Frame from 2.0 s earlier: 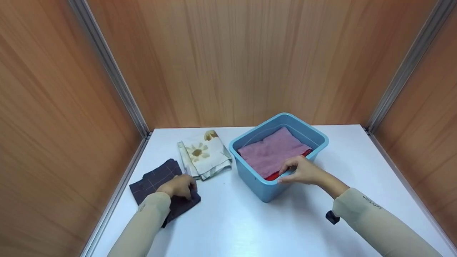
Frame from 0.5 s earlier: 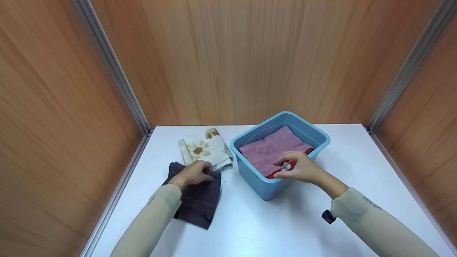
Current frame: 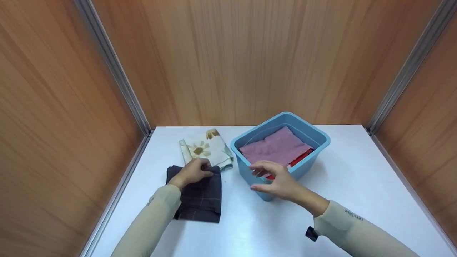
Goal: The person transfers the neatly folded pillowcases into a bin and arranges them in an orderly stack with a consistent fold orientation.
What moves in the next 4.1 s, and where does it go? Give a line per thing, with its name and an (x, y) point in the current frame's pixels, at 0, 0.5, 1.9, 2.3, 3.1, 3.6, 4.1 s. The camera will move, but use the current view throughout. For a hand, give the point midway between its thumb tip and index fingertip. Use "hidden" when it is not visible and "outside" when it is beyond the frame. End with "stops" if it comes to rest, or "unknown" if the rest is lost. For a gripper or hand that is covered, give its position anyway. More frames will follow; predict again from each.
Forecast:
dark plaid pillowcase: (196, 193) (195, 193) (195, 194) (197, 192) (203, 195) (208, 196) (211, 181)
left hand: (209, 173) (206, 172) (202, 172) (202, 171) (195, 182) (188, 187) (187, 174)
right hand: (246, 177) (226, 192) (210, 192) (207, 194) (217, 194) (221, 190) (222, 177)

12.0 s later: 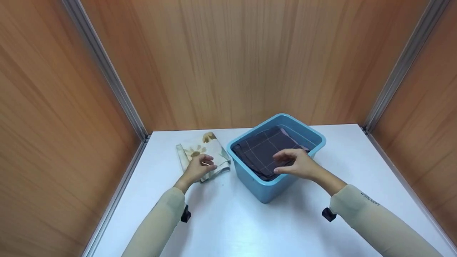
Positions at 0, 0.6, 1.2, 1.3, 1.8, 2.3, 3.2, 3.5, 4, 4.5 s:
white floral pillowcase: (204, 153) (204, 153) (204, 153) (204, 153) (203, 155) (203, 155) (202, 158) (200, 164) (199, 174) (200, 183)
left hand: (211, 163) (208, 169) (204, 173) (203, 174) (195, 178) (193, 176) (191, 177) (190, 184) (196, 197) (201, 206)
right hand: (270, 164) (268, 175) (269, 184) stops

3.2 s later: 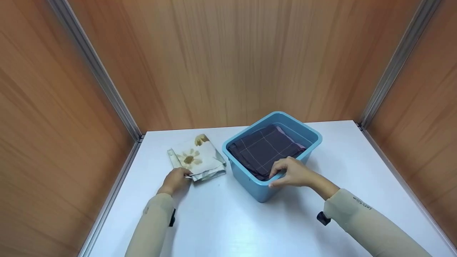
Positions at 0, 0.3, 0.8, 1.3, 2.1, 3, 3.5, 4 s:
white floral pillowcase: (197, 158) (195, 164) (194, 175) (196, 184) (197, 187) stops
left hand: (187, 178) (186, 185) (192, 198) (197, 207) (192, 195) (176, 173) stops

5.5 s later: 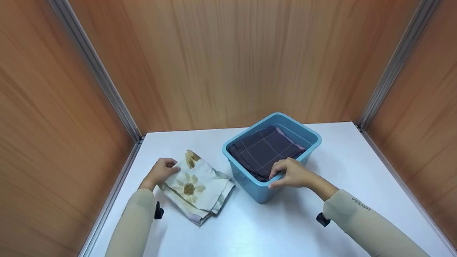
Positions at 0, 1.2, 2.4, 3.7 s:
left hand: (177, 168) (175, 171) (180, 161) (194, 157)
right hand: (266, 185) (266, 185) (266, 185) (244, 175)

